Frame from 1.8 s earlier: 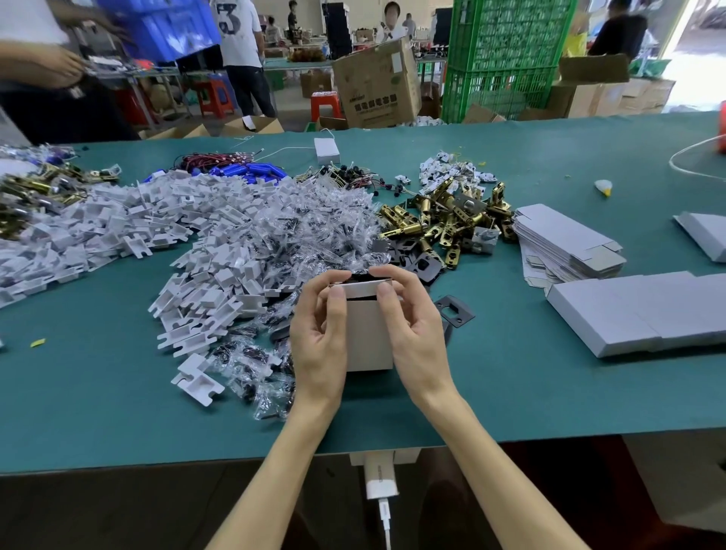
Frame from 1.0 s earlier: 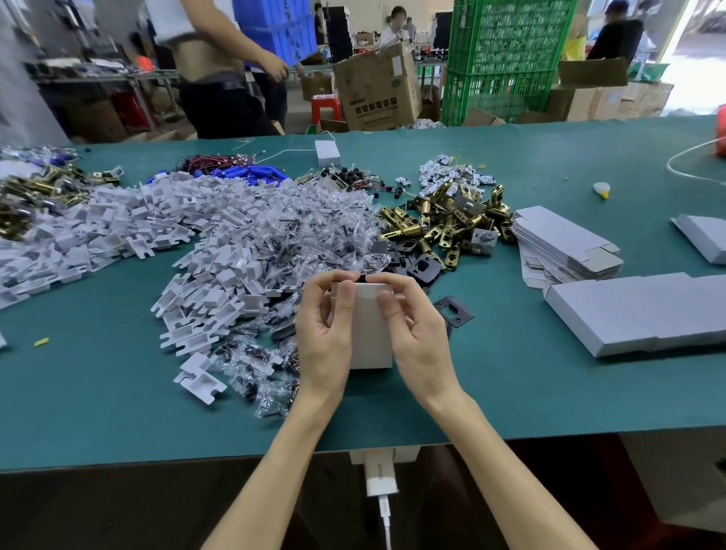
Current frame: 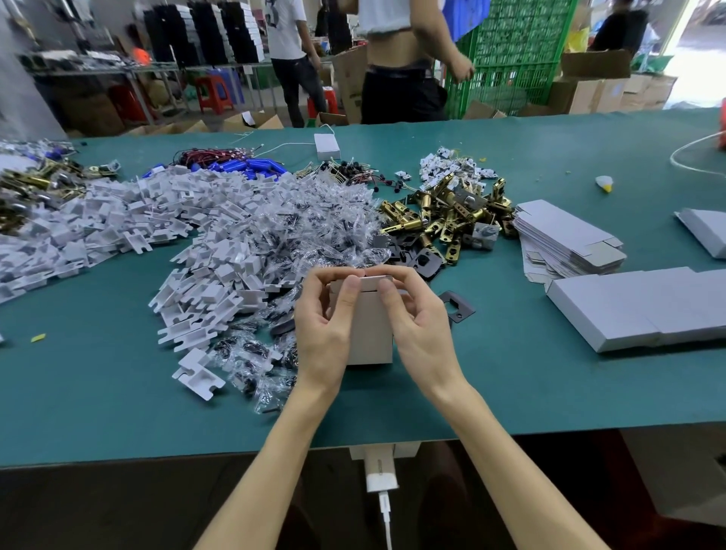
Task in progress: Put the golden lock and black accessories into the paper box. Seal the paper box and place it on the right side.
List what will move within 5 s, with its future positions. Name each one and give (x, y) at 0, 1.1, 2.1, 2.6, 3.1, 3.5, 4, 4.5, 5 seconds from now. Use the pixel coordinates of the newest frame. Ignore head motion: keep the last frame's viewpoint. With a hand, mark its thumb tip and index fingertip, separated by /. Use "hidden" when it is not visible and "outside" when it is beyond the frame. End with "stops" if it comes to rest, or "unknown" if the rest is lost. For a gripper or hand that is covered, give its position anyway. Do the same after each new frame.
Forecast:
white paper box: (368, 321) (366, 323) (458, 315) (478, 330) (543, 319) (557, 313) (596, 310) stops
left hand: (353, 278)/(353, 275) (342, 290)/(351, 280) (390, 323)/(400, 314) (383, 329)/(396, 322) (383, 331)/(398, 328) (382, 332)/(399, 329) stops
right hand: (382, 278)/(369, 274) (370, 305)/(370, 277) (436, 341)/(453, 287) (411, 333)/(409, 292) (479, 327)/(472, 293) (489, 316)/(485, 285) (517, 319)/(509, 292) (530, 239)/(574, 216) (560, 240)/(567, 229)

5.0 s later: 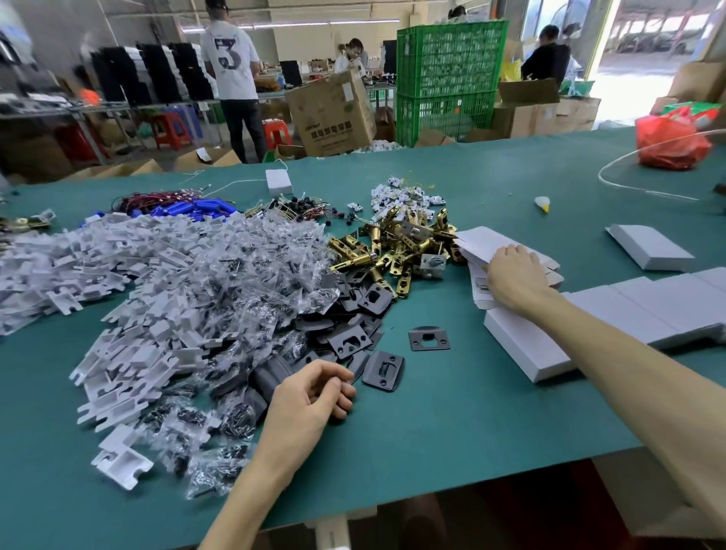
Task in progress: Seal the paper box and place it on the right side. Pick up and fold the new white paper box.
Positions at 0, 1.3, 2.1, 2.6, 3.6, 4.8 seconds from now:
white folding paper box: (501, 249) (334, 360) (322, 373) (317, 385) (336, 414) (334, 379)
left hand: (335, 381)/(351, 381) (287, 325)/(346, 325) (310, 330)/(349, 331) (305, 327)/(357, 341) (343, 352)/(371, 370) (347, 357)/(342, 341)
right hand: (502, 266)/(509, 254) (354, 345)/(357, 320) (326, 364)/(342, 304) (345, 353)/(355, 324) (368, 338)/(370, 371) (363, 349)/(349, 357)

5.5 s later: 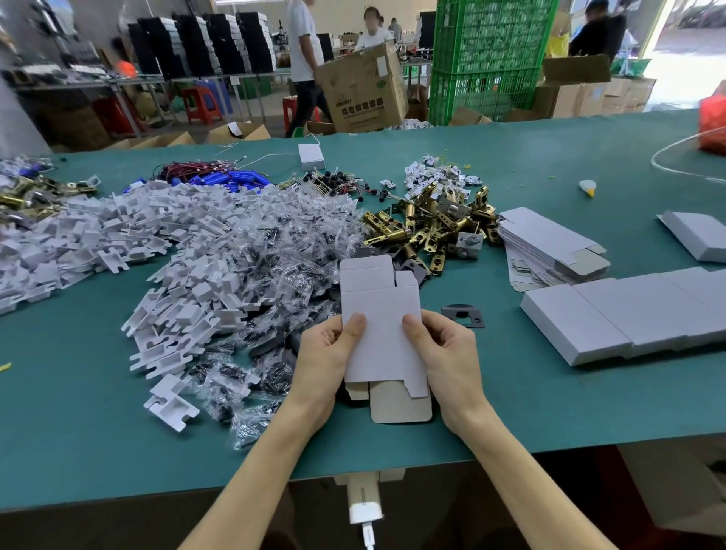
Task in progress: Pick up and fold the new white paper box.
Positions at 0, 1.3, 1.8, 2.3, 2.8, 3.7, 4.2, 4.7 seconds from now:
white folding paper box: (383, 338) (383, 341) (378, 355) (376, 382) (387, 385) (388, 385) (392, 380) (397, 372)
left hand: (391, 319)/(380, 321) (370, 303)/(367, 290) (368, 306)/(365, 289) (376, 316)/(369, 320) (380, 320)/(372, 302) (387, 335)/(387, 310) stops
right hand: (407, 314)/(397, 321) (404, 311)/(410, 280) (402, 312)/(402, 301) (400, 321)/(400, 329) (400, 319)/(399, 306) (406, 317)/(403, 306) (405, 316)/(403, 306) (421, 310)/(416, 302)

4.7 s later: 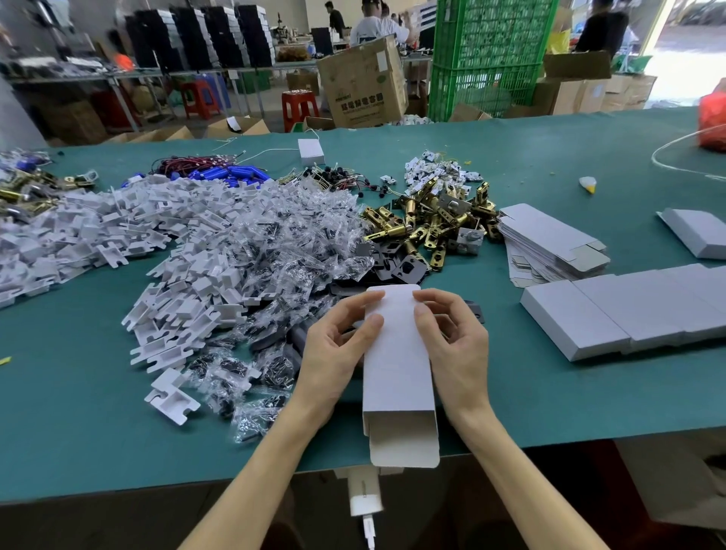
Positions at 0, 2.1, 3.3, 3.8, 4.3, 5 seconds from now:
white folding paper box: (398, 366) (386, 309) (433, 291) (425, 294) stops
left hand: (386, 327)/(385, 305) (342, 298)/(344, 283) (361, 305)/(361, 297) (369, 315)/(371, 280) (371, 318)/(374, 285) (372, 318)/(375, 290)
right hand: (422, 305)/(417, 297) (464, 280)/(392, 300) (407, 322)/(407, 293) (419, 304)/(408, 284) (427, 298)/(409, 283) (424, 298)/(408, 286)

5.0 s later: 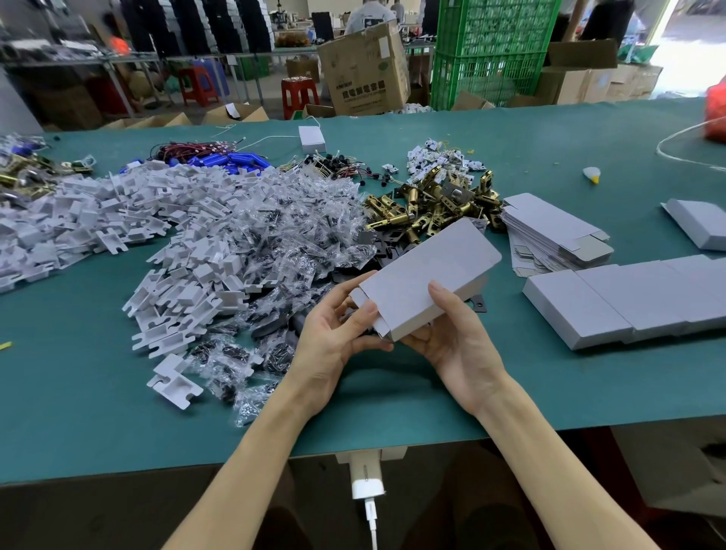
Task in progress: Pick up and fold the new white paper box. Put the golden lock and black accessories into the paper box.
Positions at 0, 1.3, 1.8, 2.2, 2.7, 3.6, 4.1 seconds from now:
white folding paper box: (428, 279) (428, 281) (416, 275) (390, 290) (381, 302) (379, 314) (377, 312)
left hand: (375, 305)/(378, 277) (391, 312)/(375, 279) (369, 302)/(387, 293) (355, 288)/(376, 285) (355, 289)/(364, 284) (355, 292)/(362, 297) (355, 291)/(360, 298)
right hand: (428, 285)/(411, 274) (436, 278)/(410, 277) (428, 278)/(425, 264) (385, 319)/(403, 269) (395, 304)/(390, 281) (443, 230)/(462, 213) (464, 223)/(472, 225)

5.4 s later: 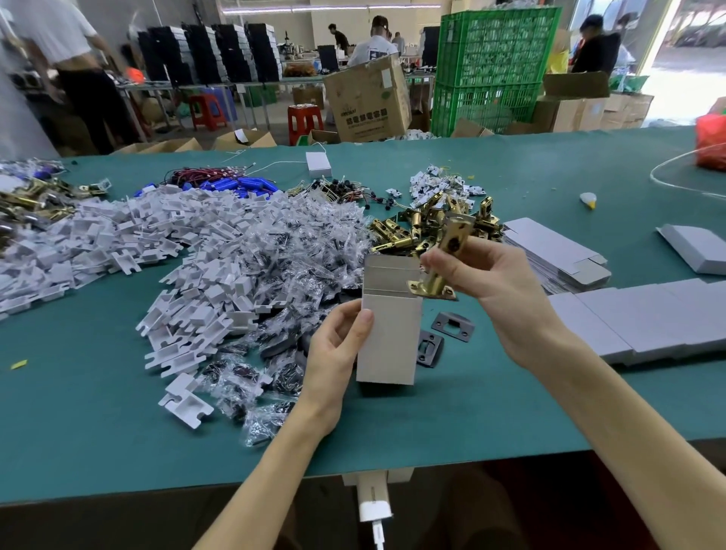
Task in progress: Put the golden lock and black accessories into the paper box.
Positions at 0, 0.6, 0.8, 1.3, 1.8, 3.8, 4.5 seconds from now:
white folding paper box: (389, 329) (393, 330) (393, 331) (392, 334) (390, 344) (388, 349) (390, 327)
golden lock latch: (444, 259) (393, 270) (392, 275) hidden hidden hidden hidden
small clear bag of black screws: hidden hidden hidden hidden hidden (325, 265) (403, 280)
left hand: (369, 311)/(370, 304) (380, 310)/(377, 297) (381, 311)/(378, 298) (374, 318)/(384, 310) (373, 318)/(386, 311) (393, 335)/(385, 317) (390, 335)/(381, 316)
right hand: (430, 258)/(423, 255) (374, 281)/(390, 256) (373, 289)/(393, 270) (384, 295)/(399, 309) (368, 325)/(397, 321) (317, 271)/(325, 263) (388, 288)/(392, 265)

